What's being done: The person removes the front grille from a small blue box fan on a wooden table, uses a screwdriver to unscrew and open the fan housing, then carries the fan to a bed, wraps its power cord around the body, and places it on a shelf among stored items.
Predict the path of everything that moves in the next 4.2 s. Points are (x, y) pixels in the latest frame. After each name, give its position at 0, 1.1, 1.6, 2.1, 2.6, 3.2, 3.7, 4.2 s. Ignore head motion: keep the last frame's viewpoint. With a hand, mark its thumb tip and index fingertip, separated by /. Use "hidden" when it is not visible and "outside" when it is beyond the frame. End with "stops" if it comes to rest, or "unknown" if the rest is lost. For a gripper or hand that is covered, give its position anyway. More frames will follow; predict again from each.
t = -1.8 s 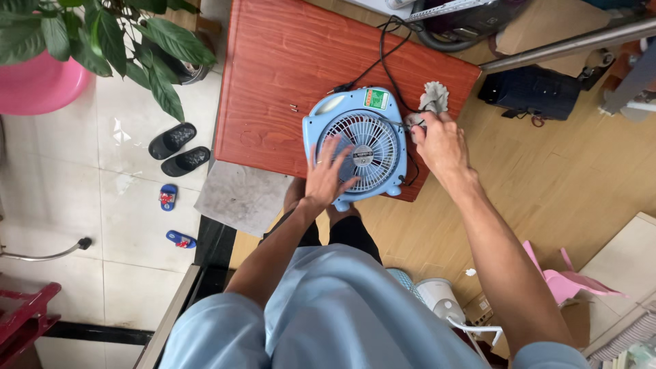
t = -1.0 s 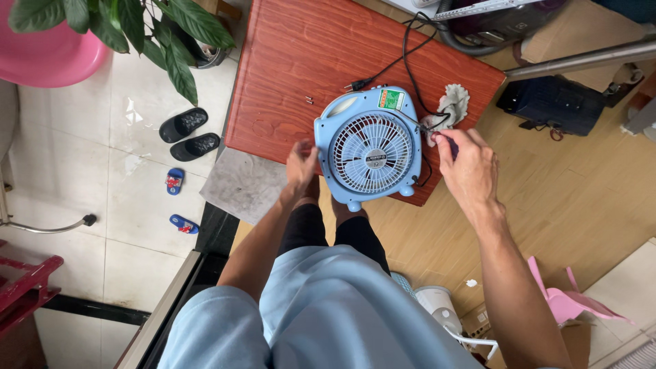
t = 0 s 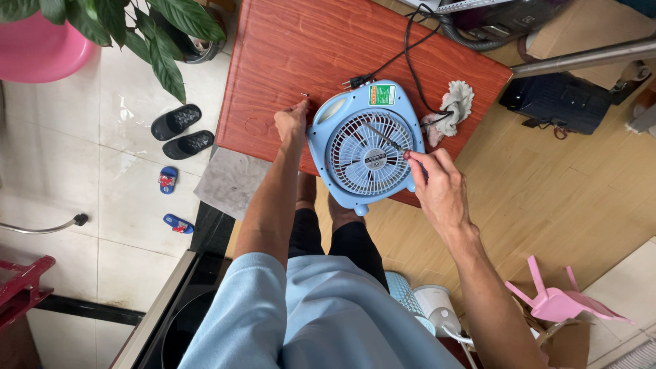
screwdriver with dark red handle: (406, 155) (371, 195) (360, 197) (356, 211) (354, 209) (348, 207) (347, 204) (337, 198)
small metal screw: (308, 99) (322, 150) (323, 155) (333, 166) (334, 164) (337, 163) (334, 163) (331, 163)
left hand: (308, 97)/(305, 104) (308, 148)/(313, 146) (314, 151)/(320, 149) (329, 162)/(334, 161) (333, 165)/(338, 162) (338, 169)/(338, 163) (335, 169)/(335, 163) (331, 165)/(333, 160)
right hand: (411, 162)/(412, 154) (379, 206)/(378, 195) (367, 207)/(366, 198) (358, 226)/(359, 213) (353, 227)/(352, 209) (352, 231)/(347, 212) (358, 228)/(347, 209) (347, 221)/(338, 203)

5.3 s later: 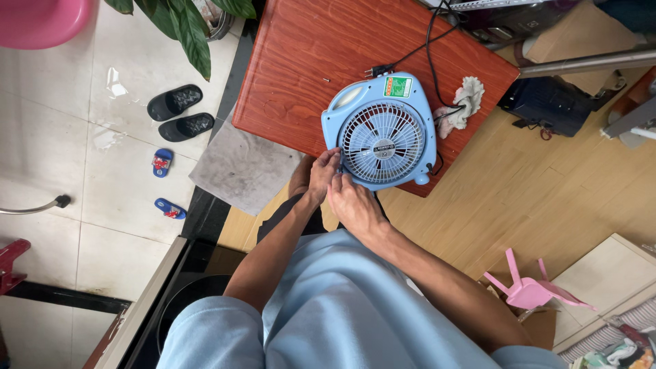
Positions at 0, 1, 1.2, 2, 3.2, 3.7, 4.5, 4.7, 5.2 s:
screwdriver with dark red handle: (339, 172) (341, 171) (346, 167) (353, 156) (367, 114) (392, 115) (396, 110) (385, 114) (411, 107)
left hand: (339, 152)/(343, 148) (341, 154)/(343, 147) (344, 159)/(332, 151) (359, 163)/(338, 135) (382, 139)/(352, 98) (377, 139)/(350, 97) (380, 140)/(356, 97) (385, 140)/(360, 95) (385, 140)/(362, 96)
right hand: (331, 188)/(340, 183) (353, 189)/(351, 173) (352, 184)/(356, 176) (366, 179)/(357, 165) (390, 117)/(382, 109) (389, 117)/(401, 118) (397, 111)/(404, 112) (415, 121)/(394, 112) (412, 104)/(415, 115)

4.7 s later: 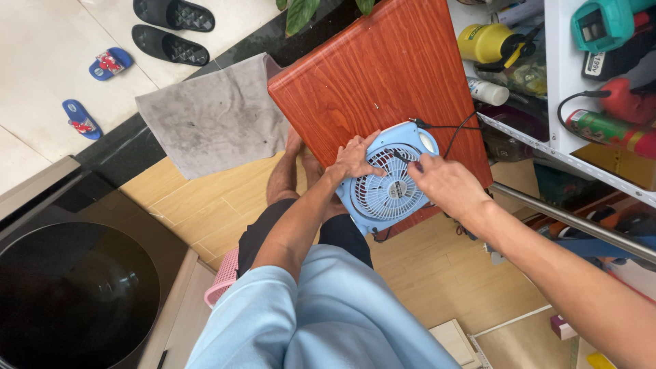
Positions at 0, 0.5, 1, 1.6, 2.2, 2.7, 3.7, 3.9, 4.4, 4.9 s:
screwdriver with dark red handle: (412, 163) (428, 168) (415, 166) (419, 160) (421, 157) (414, 160) (426, 162) (417, 163) (421, 166) (418, 154)
right hand: (434, 182)/(420, 166) (432, 166)/(426, 175) (424, 183)/(422, 170) (421, 174)/(422, 152) (421, 157)/(427, 165) (432, 173)/(425, 162) (430, 154)/(425, 163) (413, 174)/(420, 162) (425, 167)/(427, 168) (436, 169)/(429, 161)

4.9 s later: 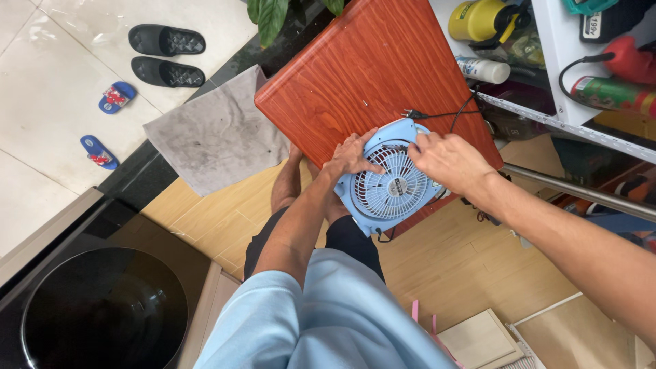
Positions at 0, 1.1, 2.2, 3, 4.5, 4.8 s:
screwdriver with dark red handle: (412, 147) (411, 154) (426, 211) (403, 258) (372, 279) (366, 263)
small metal screw: (365, 103) (365, 103) hidden (365, 183) (358, 219) (359, 216)
left hand: (383, 177)/(377, 128) (381, 174)/(376, 125) (357, 103)/(349, 107) (355, 175)/(354, 175) (355, 204)/(354, 208) (356, 210)/(357, 204)
right hand: (432, 159)/(424, 152) (411, 162)/(416, 152) (428, 225)/(438, 214) (406, 275)/(410, 264) (367, 292)/(374, 281) (359, 274)/(369, 265)

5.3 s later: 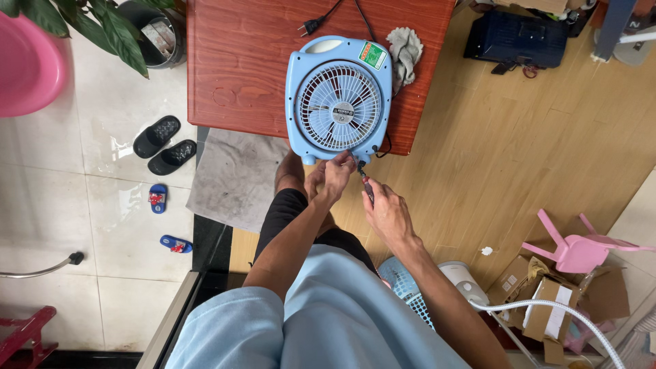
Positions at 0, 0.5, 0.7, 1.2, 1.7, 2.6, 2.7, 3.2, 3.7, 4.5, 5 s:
screwdriver with dark red handle: (365, 180) (356, 175) (352, 170) (364, 173) (358, 175) (362, 166) (363, 166) (360, 169) (362, 165) (358, 166) (363, 163)
left hand: (355, 154)/(351, 143) (353, 155)/(347, 145) (352, 157)/(348, 147) (350, 158)/(345, 146) (350, 159)/(343, 146) (350, 151)/(363, 160) (352, 149)/(366, 154) (355, 147)/(365, 152) (360, 142)/(367, 148) (354, 147)/(367, 148) (358, 140)/(367, 145)
right hand: (365, 194)/(369, 180) (353, 188)/(359, 174) (349, 186)/(355, 173) (363, 182)/(369, 173) (360, 194)/(362, 177) (364, 168)/(373, 170) (365, 165)/(374, 169) (362, 181)/(371, 176) (373, 183)/(369, 167) (362, 176)/(366, 166) (376, 182)/(361, 160)

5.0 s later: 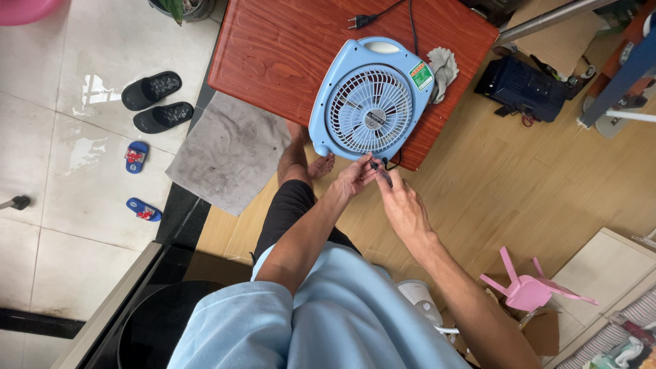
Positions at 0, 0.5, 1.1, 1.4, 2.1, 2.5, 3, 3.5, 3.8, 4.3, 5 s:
small blue box fan: (372, 101) (370, 101) (368, 103) (368, 104) (367, 104) (366, 104) (367, 104) (366, 100) (366, 103) (364, 112) (359, 118)
screwdriver with dark red handle: (380, 171) (376, 171) (373, 171) (373, 171) (371, 172) (378, 169) (373, 175) (404, 186) (398, 184) (412, 138) (446, 99)
left hand: (373, 147)/(380, 154) (370, 150)/(380, 154) (364, 152)/(375, 156) (363, 150)/(373, 155) (351, 128)/(348, 154) (347, 126)/(349, 155) (348, 127)/(348, 155) (348, 132)/(341, 144) (338, 101)/(327, 103) (364, 58)/(356, 37) (370, 82)/(355, 44)
right hand: (389, 192)/(380, 168) (378, 180)/(384, 175) (377, 174)/(375, 174) (376, 186)/(377, 174) (379, 188)/(375, 172) (380, 177)/(380, 176) (372, 182)/(376, 179) (417, 195)/(405, 185) (392, 196)/(389, 191) (405, 138)/(400, 134) (439, 91)/(448, 85)

